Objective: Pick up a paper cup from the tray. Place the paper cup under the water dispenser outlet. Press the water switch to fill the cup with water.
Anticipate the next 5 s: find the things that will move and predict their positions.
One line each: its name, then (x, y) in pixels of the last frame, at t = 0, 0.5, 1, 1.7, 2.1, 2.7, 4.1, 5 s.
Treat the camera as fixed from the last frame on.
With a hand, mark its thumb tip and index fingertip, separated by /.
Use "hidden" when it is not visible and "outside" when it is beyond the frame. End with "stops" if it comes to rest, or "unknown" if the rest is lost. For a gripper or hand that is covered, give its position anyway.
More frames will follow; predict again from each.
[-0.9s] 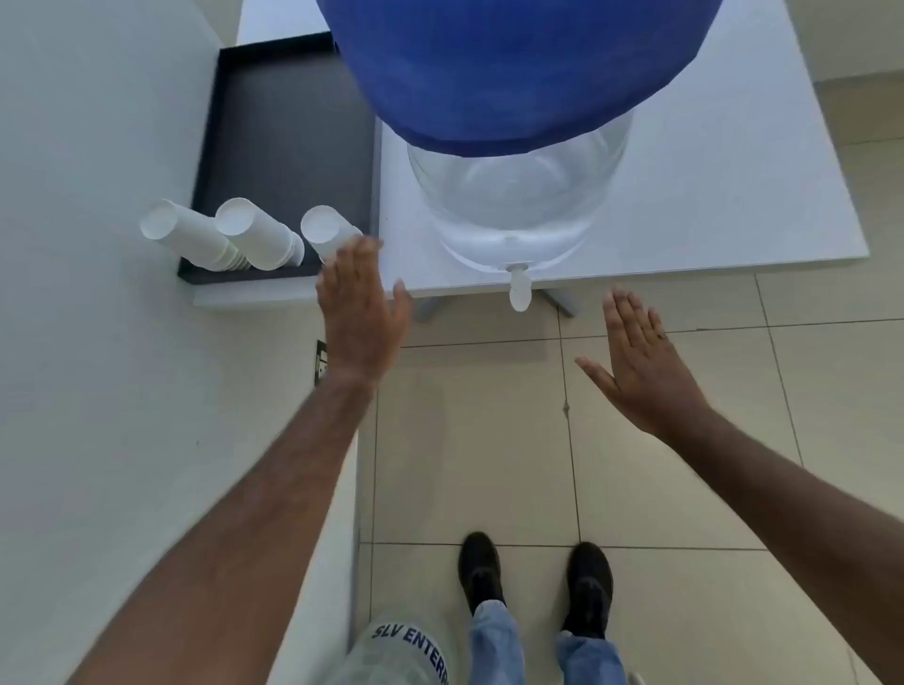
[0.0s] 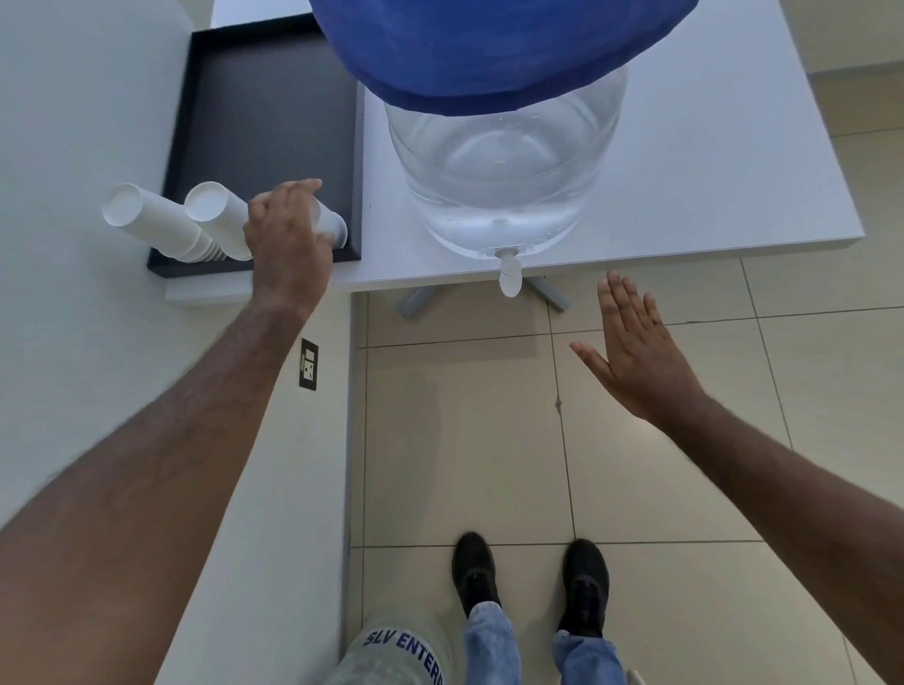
white paper cup: (325, 225) (378, 276) (504, 358) (517, 337) (509, 322) (505, 309) stops
left hand: (318, 239)/(313, 186) (379, 290)/(344, 264) (474, 364)/(487, 363) (495, 319)/(484, 302) (502, 290)/(496, 258) (509, 275)/(499, 251) (504, 261)/(504, 254) (505, 262)/(506, 255)
right hand: (578, 344)/(608, 285) (559, 384)/(579, 322) (491, 394)/(532, 340) (501, 362)/(526, 323) (490, 345)/(518, 309) (486, 334)/(515, 296) stops

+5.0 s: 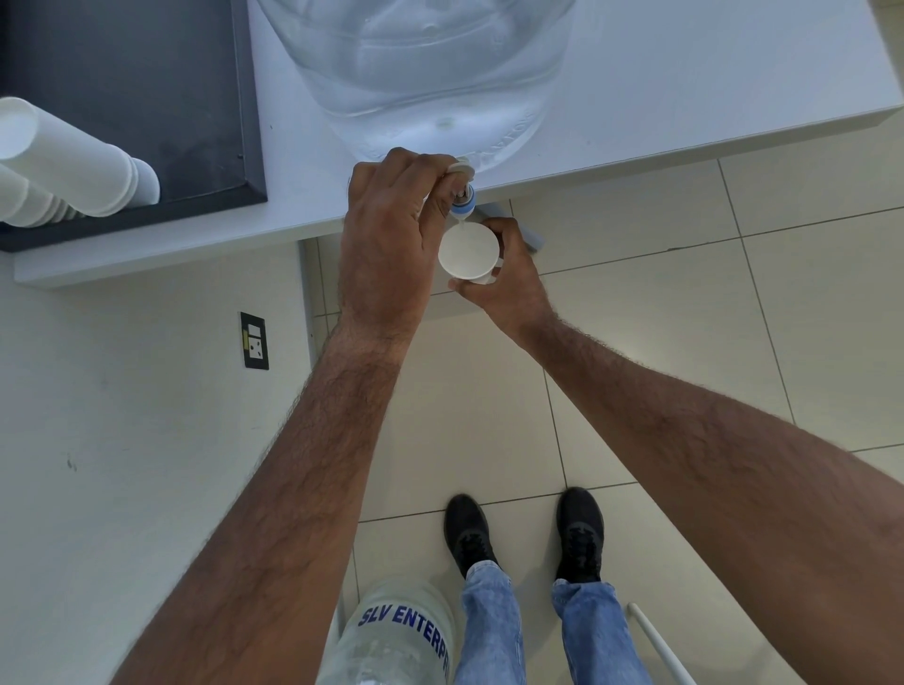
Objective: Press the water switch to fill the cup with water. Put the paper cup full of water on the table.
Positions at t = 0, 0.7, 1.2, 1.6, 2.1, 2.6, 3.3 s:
white paper cup: (469, 253) (470, 245) (478, 245) (514, 247) (694, 146) outside (799, 19)
white dispenser tap lever: (459, 171) (462, 172) (463, 201) stops
left hand: (451, 177)/(452, 169) (457, 172)/(453, 159) (464, 218)/(449, 187) (471, 219)/(453, 183) (587, 182)/(590, 118) (711, 109)/(679, 18) (696, 134)/(663, 55)
right hand: (450, 287)/(481, 232) (452, 282)/(481, 226) (454, 280)/(486, 227) (494, 285)/(527, 227) (646, 195)/(708, 109) (764, 38)/outside (748, 73)/outside

